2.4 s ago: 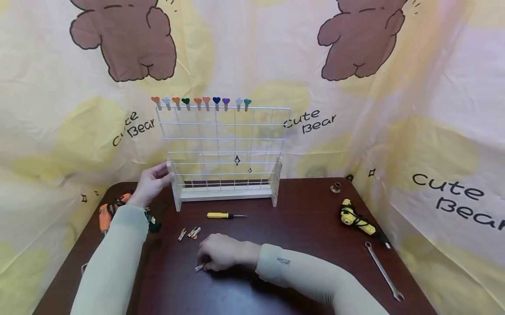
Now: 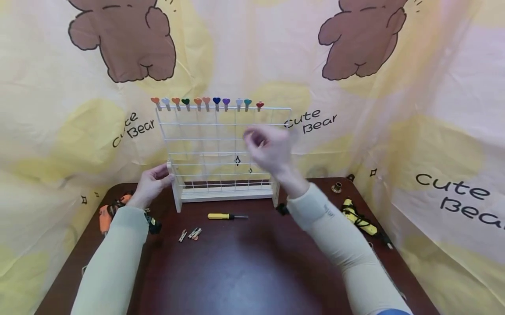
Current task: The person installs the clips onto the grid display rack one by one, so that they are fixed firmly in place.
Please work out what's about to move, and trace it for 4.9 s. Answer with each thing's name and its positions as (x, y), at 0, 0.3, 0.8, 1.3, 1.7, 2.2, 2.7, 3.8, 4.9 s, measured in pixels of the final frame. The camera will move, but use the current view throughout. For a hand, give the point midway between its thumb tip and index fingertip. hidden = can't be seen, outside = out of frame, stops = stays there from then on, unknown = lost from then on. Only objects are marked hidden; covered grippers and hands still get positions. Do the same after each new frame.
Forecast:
orange heart clip: (196, 234) (196, 234) (195, 236) (208, 228) (219, 220) (258, 144) (270, 103) stops
light blue heart clip: (193, 234) (193, 234) (193, 234) (193, 234) (193, 234) (193, 234) (193, 234) (193, 234) (246, 196)
right hand: (248, 134) (205, 216) (202, 241) (204, 237) (221, 223) (260, 143) (272, 99) (200, 234) (250, 196)

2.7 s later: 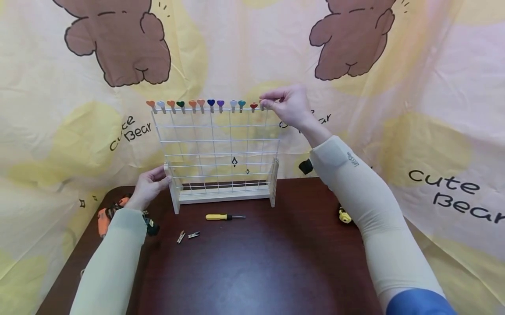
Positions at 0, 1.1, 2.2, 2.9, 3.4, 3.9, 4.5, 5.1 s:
light blue heart clip: (194, 235) (194, 235) (242, 196) (275, 139) (283, 107) (276, 102) (274, 103) (271, 104)
right hand: (265, 100) (198, 234) (246, 196) (280, 136) (288, 105) (282, 100) (269, 103) (185, 236)

